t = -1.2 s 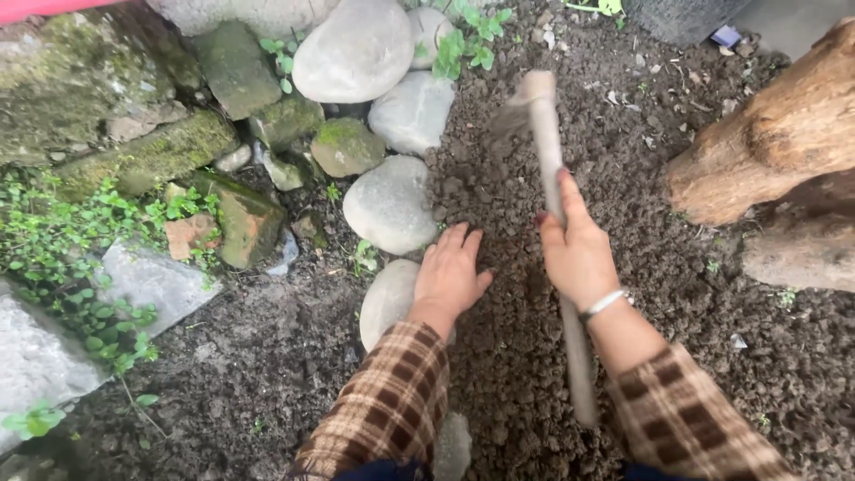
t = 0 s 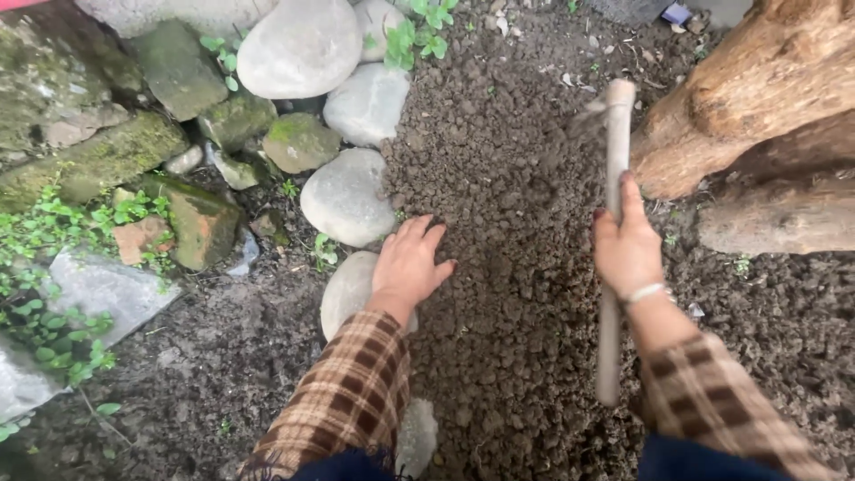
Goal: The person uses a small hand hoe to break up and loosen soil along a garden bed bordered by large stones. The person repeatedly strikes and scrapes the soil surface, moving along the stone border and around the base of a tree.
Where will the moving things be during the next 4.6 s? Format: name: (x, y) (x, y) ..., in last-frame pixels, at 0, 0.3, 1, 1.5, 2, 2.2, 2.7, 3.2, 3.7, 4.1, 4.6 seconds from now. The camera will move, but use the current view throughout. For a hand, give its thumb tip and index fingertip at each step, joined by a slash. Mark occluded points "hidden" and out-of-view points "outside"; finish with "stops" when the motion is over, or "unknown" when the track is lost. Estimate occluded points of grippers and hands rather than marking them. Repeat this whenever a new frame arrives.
small wooden-handled hand hoe: (613, 227) (629, 249) (609, 234) (618, 200) (606, 155) (559, 166) (528, 171) (479, 157) (483, 225) (505, 257) (529, 291)
right hand: (587, 215)/(612, 175) (612, 226)/(624, 196) (595, 208)/(605, 183) (597, 175)/(611, 155) (592, 128)/(610, 109) (553, 141)/(570, 122) (505, 136)/(516, 113) (462, 159)/(463, 108) (468, 194)/(477, 141) (478, 246)/(485, 205) (518, 289)/(526, 248)

